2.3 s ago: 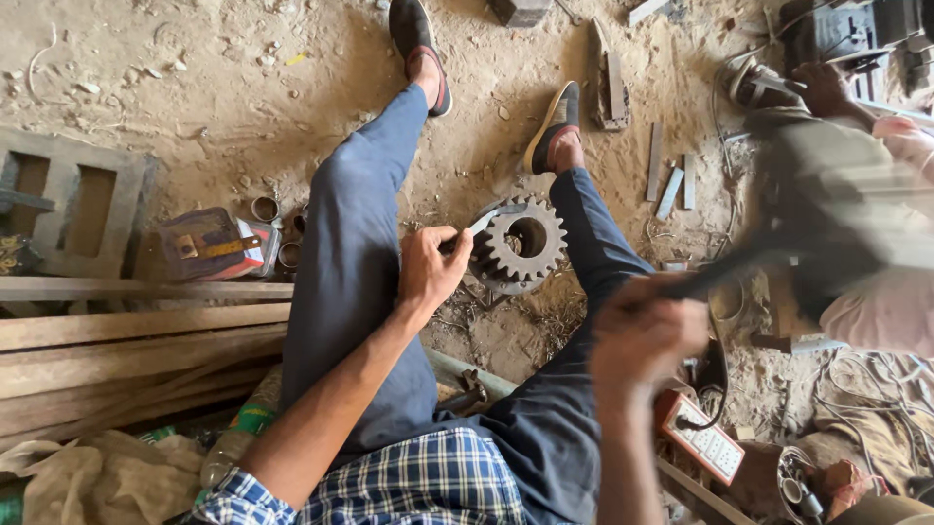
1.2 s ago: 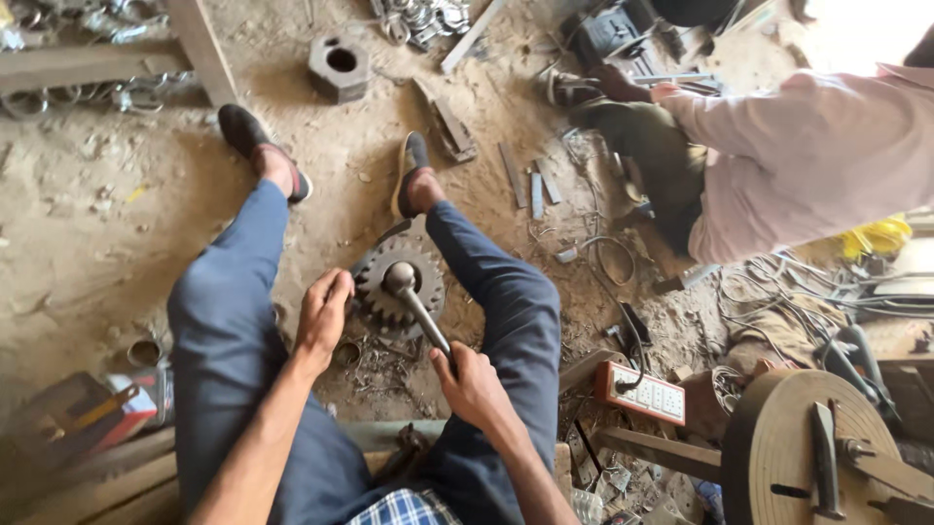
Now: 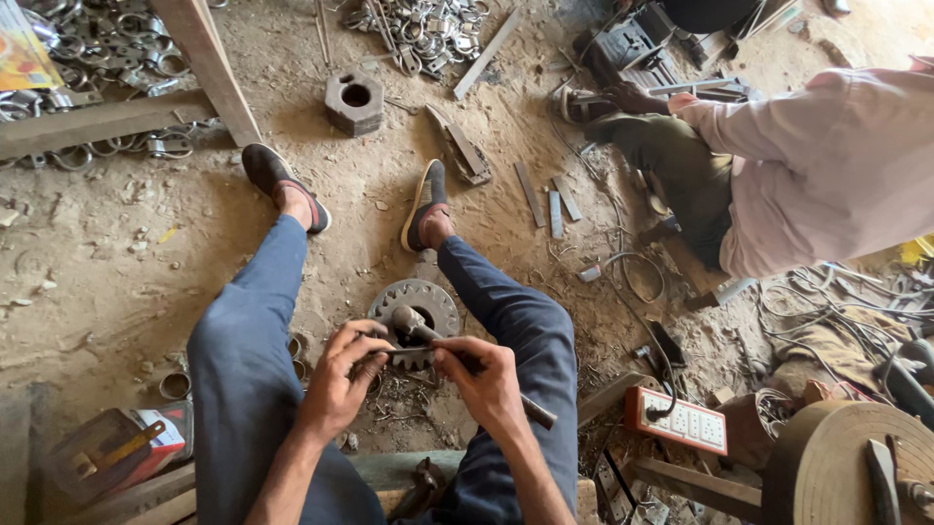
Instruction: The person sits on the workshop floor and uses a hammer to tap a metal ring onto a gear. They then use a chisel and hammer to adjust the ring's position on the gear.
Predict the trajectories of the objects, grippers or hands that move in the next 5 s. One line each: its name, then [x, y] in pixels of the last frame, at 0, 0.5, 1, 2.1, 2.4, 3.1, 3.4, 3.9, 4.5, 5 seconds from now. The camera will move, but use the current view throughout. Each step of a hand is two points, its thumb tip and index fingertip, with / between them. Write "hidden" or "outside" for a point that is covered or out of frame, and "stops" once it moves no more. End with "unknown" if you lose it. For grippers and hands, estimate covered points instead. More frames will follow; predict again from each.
metal-handled hammer: [455, 354] [453, 356] [454, 362] [446, 341] [448, 337] [451, 315] [426, 333] [444, 314] stops
thin bent metal strip: [404, 350] [396, 349] [365, 345] [370, 314] [378, 306] [387, 317] [390, 330] [382, 318] stops
left hand: [388, 359]/[393, 352] [378, 344]/[380, 321] [374, 349]/[379, 341] [366, 333]/[364, 323] [368, 335]/[368, 327] [374, 338]/[375, 341] [376, 343]/[373, 352] [371, 337]/[374, 342] [370, 335]/[372, 332] [364, 341]/[365, 340]
right hand: [440, 353]/[437, 342] [434, 369]/[434, 354] [413, 366]/[419, 346] [452, 362]/[461, 331] [451, 359]/[461, 331] [469, 347]/[462, 308] [451, 355]/[431, 317] [463, 347]/[459, 308] stops

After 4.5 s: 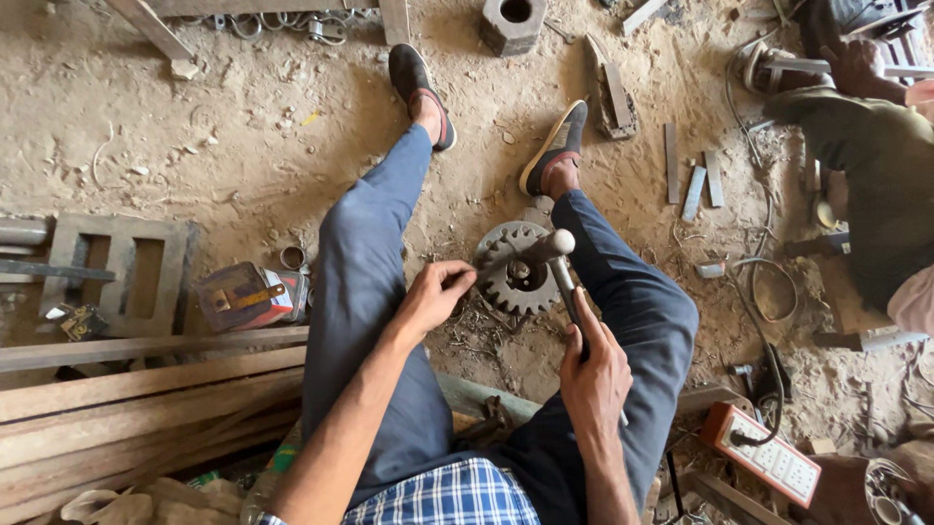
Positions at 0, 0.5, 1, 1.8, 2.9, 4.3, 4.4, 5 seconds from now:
metal-handled hammer: [565, 289] [565, 286] [563, 270] [591, 260] [576, 279] [566, 287] stops
thin bent metal strip: [492, 265] [488, 263] [485, 266] [484, 265] [483, 236] [450, 251] stops
left hand: [476, 274]/[478, 272] [467, 278]/[467, 277] [468, 280]/[468, 281] [470, 283]/[467, 281] [475, 258]/[476, 271] [456, 258]/[450, 274] [451, 257]/[454, 270] [437, 250]/[443, 275]
right hand: [574, 329]/[583, 289] [573, 325]/[581, 284] [569, 313]/[576, 272] [597, 309]/[608, 269] [573, 319]/[583, 280] [565, 331]/[578, 293] stops

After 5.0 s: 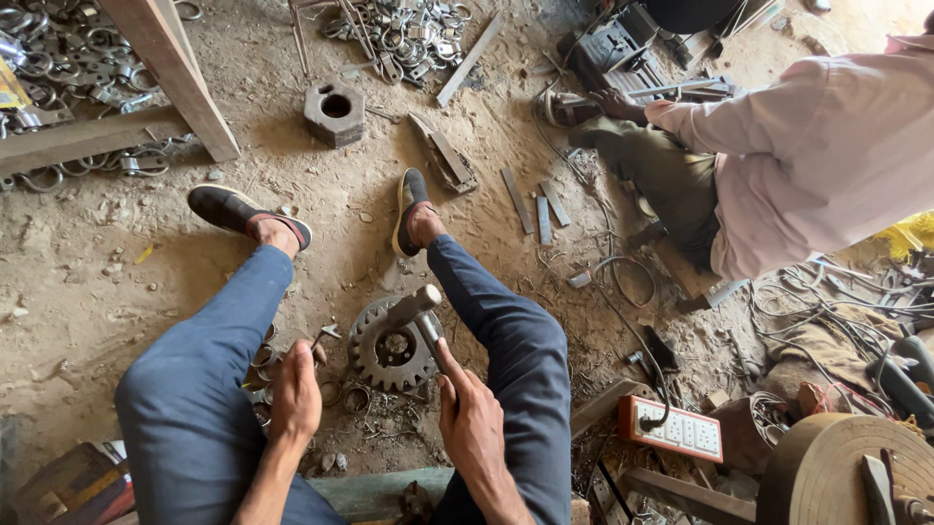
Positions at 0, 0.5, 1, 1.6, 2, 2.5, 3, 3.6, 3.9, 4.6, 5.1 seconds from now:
metal-handled hammer: [432, 335] [430, 333] [430, 332] [426, 323] [424, 320] [427, 318] [426, 316] [425, 316] [426, 315] [424, 335] [422, 334]
thin bent metal strip: [320, 338] [344, 346] [346, 356] [334, 337] [330, 338] [335, 327] [336, 321] [347, 332] [341, 333] [323, 362] [326, 352]
left hand: [301, 344]/[319, 366] [342, 357]/[337, 358] [348, 367]/[338, 357] [344, 344]/[337, 334] [338, 341]/[338, 332] [341, 339]/[336, 332] [336, 332]/[331, 320] [348, 343]/[345, 337] [345, 340]/[338, 341] [339, 358]/[321, 350] [336, 361]/[322, 342]
right hand: [445, 377]/[445, 338] [446, 377]/[446, 338] [443, 376]/[444, 336] [441, 360]/[439, 320] [439, 357]/[434, 318] [441, 355]/[438, 316] [442, 356]/[440, 317] [441, 355]/[439, 316] [441, 353]/[439, 313] [436, 374]/[437, 334] [435, 376]/[436, 334]

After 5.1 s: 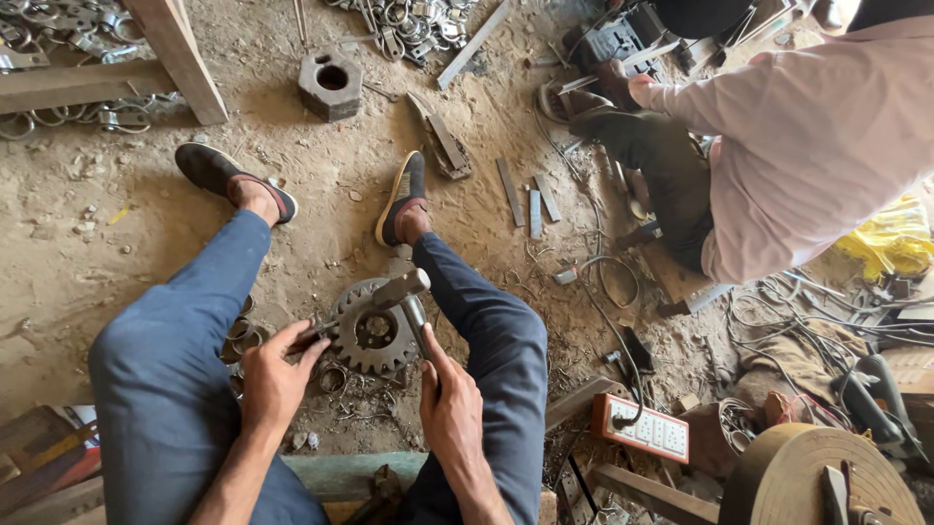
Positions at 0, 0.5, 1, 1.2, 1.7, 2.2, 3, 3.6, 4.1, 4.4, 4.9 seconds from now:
metal-handled hammer: [417, 321] [420, 309] [418, 299] [415, 302] [386, 320] [378, 319] [390, 329] [415, 314] [403, 328] [400, 339] [403, 344]
thin bent metal strip: [317, 332] [324, 338] [331, 317] [330, 320] [333, 312] [332, 312] [328, 316] [331, 316] [325, 320] [320, 313] [308, 309]
left hand: [326, 342]/[312, 322] [333, 339]/[323, 330] [332, 324]/[326, 315] [330, 326]/[327, 315] [328, 322]/[330, 316] [327, 323]/[328, 317] [331, 320]/[326, 307] [338, 319]/[332, 309] [337, 321]/[330, 312] [333, 317]/[326, 303] [323, 309]/[322, 292]
right hand: [429, 364]/[432, 322] [433, 361]/[433, 319] [430, 338]/[429, 299] [428, 341]/[427, 302] [411, 356]/[402, 319] [405, 358]/[389, 321] [415, 366]/[403, 330] [417, 353]/[411, 327] [422, 367]/[412, 331] [425, 375]/[413, 339] [424, 377]/[411, 340]

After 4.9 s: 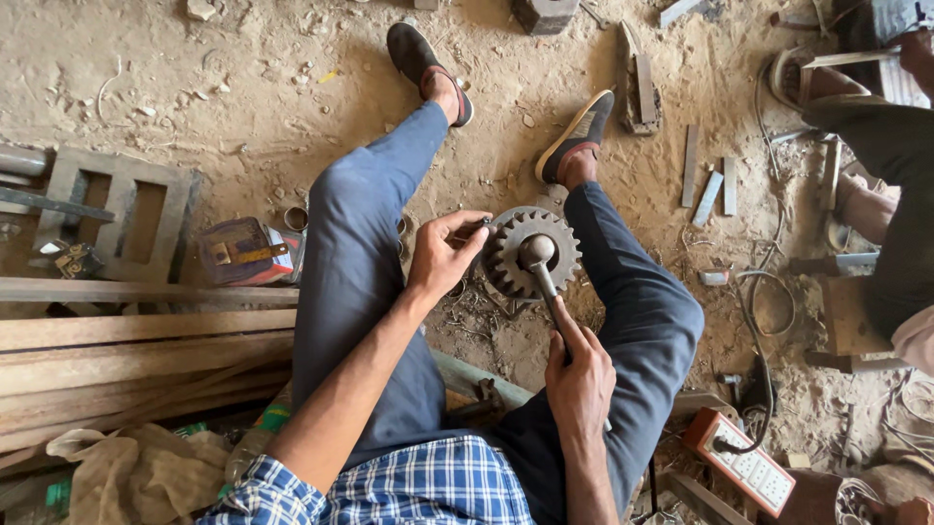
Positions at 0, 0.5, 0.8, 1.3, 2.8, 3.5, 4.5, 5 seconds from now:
metal-handled hammer: [552, 296] [552, 295] [551, 293] [568, 276] [572, 257] [555, 291] [568, 306] [569, 309]
thin bent metal strip: [473, 227] [475, 231] [478, 241] [481, 247] [477, 244] [486, 231] [513, 290] [509, 295]
left hand: [486, 233]/[490, 217] [491, 235]/[495, 223] [487, 245]/[497, 222] [487, 249]/[490, 240] [489, 253]/[473, 240] [489, 244]/[493, 231] [512, 301]/[523, 291] [511, 301]/[522, 291]
right hand: [559, 335]/[561, 296] [554, 331]/[565, 291] [558, 333]/[563, 290] [573, 325]/[581, 291] [580, 315]/[590, 273] [561, 325]/[565, 283] [534, 306]/[548, 302] [530, 308]/[545, 305]

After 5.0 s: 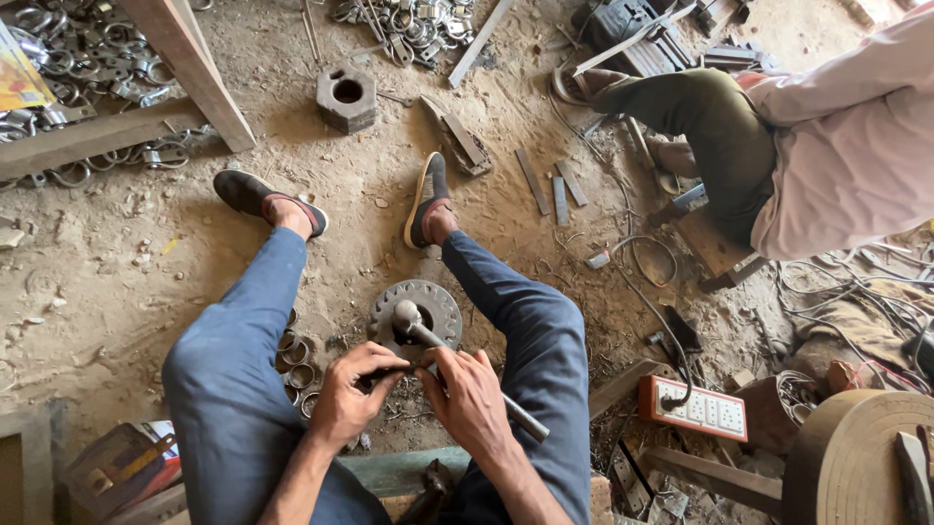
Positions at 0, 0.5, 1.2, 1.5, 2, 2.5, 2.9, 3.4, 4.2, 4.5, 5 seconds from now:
metal-handled hammer: [451, 357] [457, 346] [460, 343] [456, 333] [450, 335] [449, 334] [444, 333] [455, 332] [432, 351] [437, 341] [446, 346]
thin bent metal strip: [394, 372] [411, 355] [419, 350] [371, 339] stops
left hand: [402, 375]/[406, 362] [417, 356]/[418, 344] [422, 364]/[418, 343] [383, 342]/[380, 328] [374, 346]/[367, 336] [374, 350]/[371, 340] [375, 349]/[369, 341] [375, 349]/[368, 340] [376, 350]/[371, 341] [376, 350]/[371, 345] [374, 343]/[370, 335]
right hand: [417, 374]/[429, 365] [436, 362]/[441, 342] [442, 354]/[443, 336] [466, 358]/[459, 314] [462, 357]/[445, 319] [464, 354]/[448, 319] [466, 363]/[449, 327] [474, 365]/[456, 324] [450, 373]/[429, 345] [461, 368]/[437, 334] [468, 370]/[444, 336]

